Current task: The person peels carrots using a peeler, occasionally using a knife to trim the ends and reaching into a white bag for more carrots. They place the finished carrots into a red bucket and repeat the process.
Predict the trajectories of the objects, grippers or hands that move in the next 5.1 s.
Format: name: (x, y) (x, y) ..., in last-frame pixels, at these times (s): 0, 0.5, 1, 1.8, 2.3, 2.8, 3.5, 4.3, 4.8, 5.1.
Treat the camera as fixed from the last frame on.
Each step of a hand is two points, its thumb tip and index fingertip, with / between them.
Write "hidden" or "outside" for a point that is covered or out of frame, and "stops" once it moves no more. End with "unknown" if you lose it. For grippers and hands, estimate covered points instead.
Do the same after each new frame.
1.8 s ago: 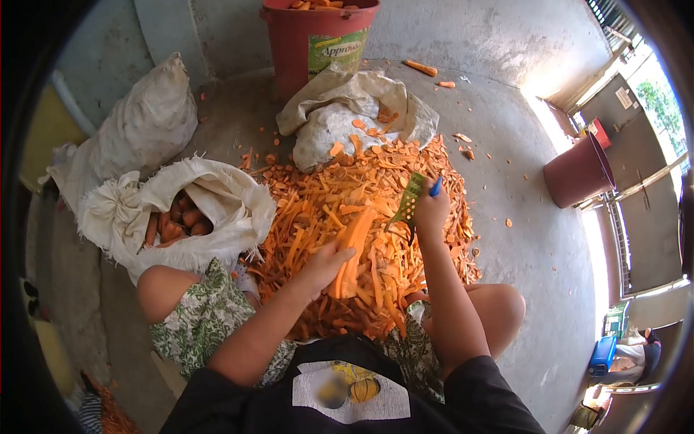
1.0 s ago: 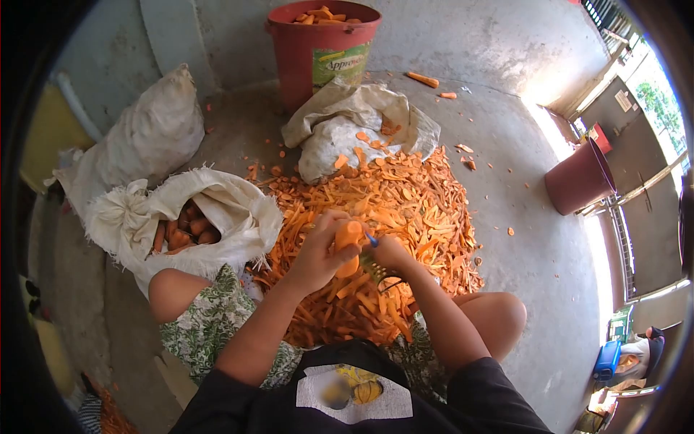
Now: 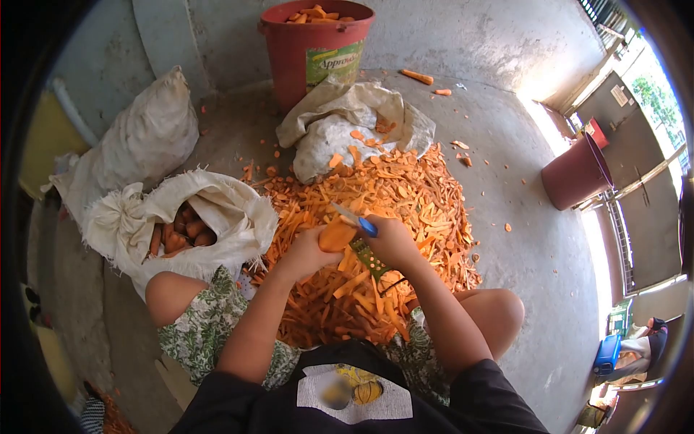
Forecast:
carrot: (335, 238) (329, 240) (327, 286) hidden hidden hidden hidden hidden hidden hidden
carrot: hidden hidden hidden hidden hidden hidden hidden (181, 213) (264, 191) (332, 241)
green grater-style peeler: (373, 261) (371, 267) (431, 225) (429, 221) (400, 216) (383, 207) (367, 209) (368, 209) (362, 207) (372, 217)
blue-handled knife: (357, 220) (353, 236) (442, 190) (441, 184) (406, 183) (388, 176) (368, 182) (369, 181) (383, 163) (407, 176)
left hand: (346, 260)/(345, 239) (335, 255)/(332, 235) (327, 291)/(327, 276) (207, 163)/(201, 161) (232, 219)/(228, 218) (164, 190)/(161, 186) (178, 197)/(173, 195) (179, 182)/(178, 182) (258, 168)/(276, 177) (320, 215)/(343, 224)
right hand: (361, 232)/(368, 233) (364, 241)/(368, 240) (433, 191)/(439, 200) (430, 184)/(436, 195) (395, 183)/(406, 195) (378, 176)/(391, 186) (360, 185)/(371, 189) (361, 186)/(372, 191) (363, 172)/(368, 190) (382, 183)/(377, 200)

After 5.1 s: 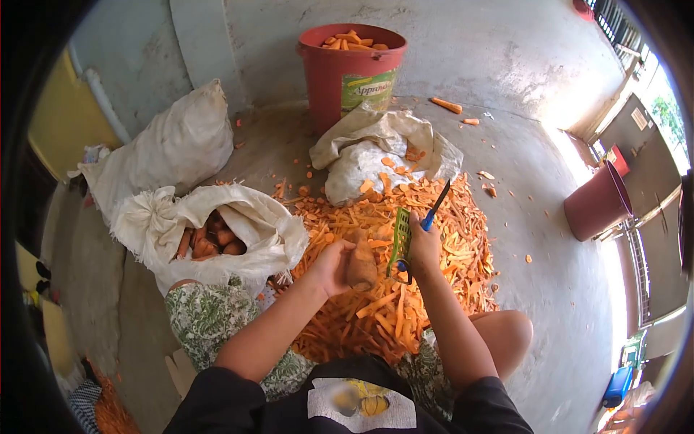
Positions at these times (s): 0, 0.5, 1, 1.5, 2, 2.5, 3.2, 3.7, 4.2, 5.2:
carrot: (361, 263) (380, 308) (400, 320) (376, 306) (373, 303) (372, 301) (377, 302) (372, 300) (371, 297) (385, 296)
green grater-style peeler: (400, 243) (383, 285) (441, 240) (382, 270) (376, 278) (380, 274) (389, 262) (376, 275) (381, 270) (450, 234)
blue-handled knife: (435, 207) (411, 256) (465, 231) (405, 247) (400, 253) (409, 251) (411, 241) (396, 249) (412, 249) (479, 229)
left hand: (352, 238)/(372, 248) (375, 280)/(393, 286) (395, 299)/(409, 309) (375, 277)/(390, 287) (370, 271)/(386, 281) (372, 269)/(388, 279) (381, 276)/(390, 290) (371, 268)/(388, 279) (369, 268)/(386, 278) (382, 279)/(395, 292)
right hand: (412, 212)/(406, 228) (398, 251)/(396, 267) (460, 228)/(457, 235) (399, 246)/(400, 254) (391, 254)/(394, 254) (400, 248)/(402, 254) (410, 238)/(412, 243) (393, 254)/(400, 248) (402, 242)/(403, 253) (467, 220)/(458, 229)

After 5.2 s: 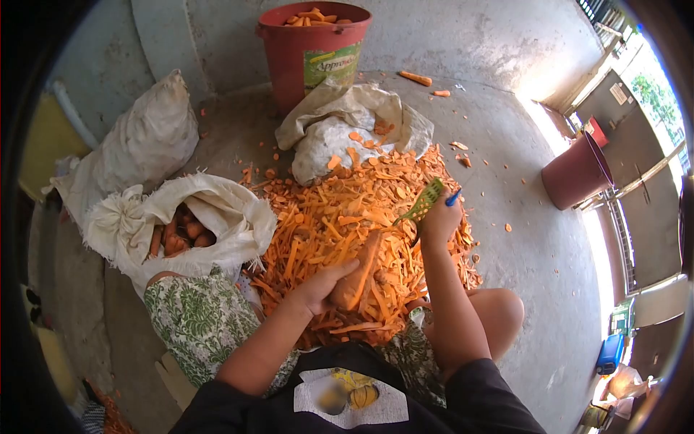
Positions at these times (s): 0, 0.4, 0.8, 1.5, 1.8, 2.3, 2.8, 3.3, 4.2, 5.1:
carrot: (357, 275) (368, 289) (348, 283) (342, 261) (346, 275) (345, 264) (368, 282) (349, 277) (334, 250) (329, 248)
green grater-style peeler: (422, 204) (420, 205) (351, 250) (374, 226) (348, 249) (368, 229) (408, 208) (350, 251) (388, 218) (356, 281)
blue-handled knife: (453, 197) (448, 199) (377, 223) (406, 208) (375, 222) (398, 212) (430, 196) (373, 216) (417, 202) (379, 208)
left hand: (351, 257)/(367, 270) (359, 268)/(374, 283) (342, 252)/(360, 263) (331, 245)/(352, 255) (340, 250)/(357, 253) (339, 247)/(359, 257) (358, 267)/(373, 280) (340, 249)/(360, 256) (324, 245)/(340, 248) (343, 251)/(340, 235)
right hand: (440, 188)/(430, 198) (445, 188)/(437, 197) (368, 227)/(374, 222) (394, 198)/(390, 216) (365, 214)/(365, 229) (389, 200)/(383, 212) (427, 194)/(427, 202) (363, 221)/(367, 226) (408, 193)/(405, 209) (342, 259)/(345, 257)

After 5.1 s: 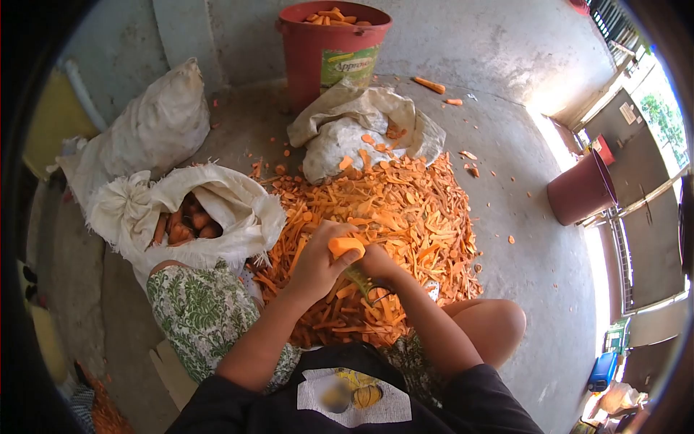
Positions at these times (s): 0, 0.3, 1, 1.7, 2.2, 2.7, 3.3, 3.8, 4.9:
carrot: (345, 248) (348, 239) (335, 237) (326, 253) hidden hidden hidden hidden hidden
green grater-style peeler: (363, 282) (371, 270) (370, 275) (435, 239) (462, 242) (451, 237) (404, 210) (395, 209) (404, 231)
blue-handled knife: (393, 212) (381, 213) (353, 242) (444, 201) (481, 192) (467, 194) (411, 173) (401, 180) (417, 196)
left hand: (359, 253)/(356, 236) (335, 245)/(340, 233) (345, 248)/(336, 230) (312, 261)/(323, 248) (268, 98)/(266, 82) (239, 235)/(231, 231) (216, 213)/(219, 212) (193, 205)/(191, 204) (230, 163)/(252, 159)
right hand: (351, 260)/(354, 258) (363, 229)/(356, 225) (360, 250)/(367, 253) (434, 204)/(440, 214) (464, 200)/(467, 217) (451, 203)/(452, 214) (400, 180)/(405, 192) (391, 182)/(402, 191) (400, 199)/(406, 207)

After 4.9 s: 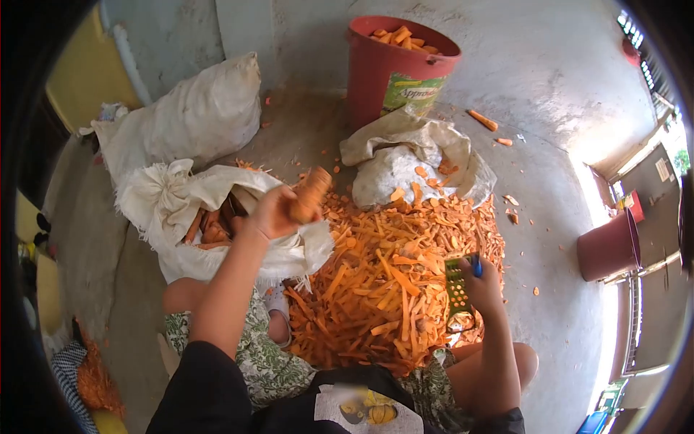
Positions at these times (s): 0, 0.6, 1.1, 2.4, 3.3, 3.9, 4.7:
carrot: (310, 195) (393, 311) (409, 337) (397, 331) (392, 331) (396, 333) (388, 328)
green grater-style peeler: (458, 293) (415, 299) (464, 275) (417, 291) (403, 307) (425, 286) (405, 303)
blue-handled knife: (477, 261) (462, 272) (496, 271) (447, 280) (432, 290) (457, 274) (438, 291)
left hand: (294, 191)/(318, 189) (394, 288)/(415, 296) (415, 309)/(429, 325) (401, 301)/(415, 316) (397, 300)/(406, 316) (403, 306)/(412, 321) (401, 295)/(414, 306)
right hand: (461, 261)/(464, 269) (441, 267)/(431, 284) (486, 260)/(474, 267) (444, 268)/(440, 279) (428, 280)/(425, 283) (451, 267)/(445, 271) (429, 280)/(432, 279)

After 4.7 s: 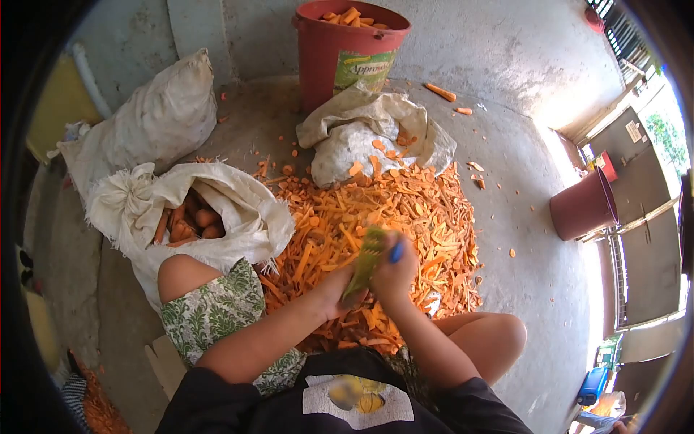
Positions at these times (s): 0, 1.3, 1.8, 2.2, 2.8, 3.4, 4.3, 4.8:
carrot: (354, 294) (357, 290) (351, 258) (354, 254) (361, 274) (322, 249) (326, 267) (345, 285)
green grater-style peeler: (364, 265) (364, 264) (397, 265) (382, 296) (374, 300) (360, 292) (390, 266) (425, 256)
blue-handled knife: (397, 248) (398, 243) (403, 232) (378, 256) (371, 239) (345, 251) (393, 234) (429, 220)
left hand: (361, 258)/(377, 269) (361, 257)/(375, 270) (359, 256)/(356, 256) (363, 266)/(357, 255) (371, 288)/(376, 264) (333, 265)/(328, 247) (337, 295)/(336, 282) (358, 291)/(359, 286)
right hand: (386, 237)/(389, 237) (386, 232)/(384, 247) (395, 232)/(395, 240) (370, 264)/(377, 270) (361, 266)/(361, 267) (353, 260)/(361, 262) (386, 239)/(390, 250) (422, 225)/(425, 234)

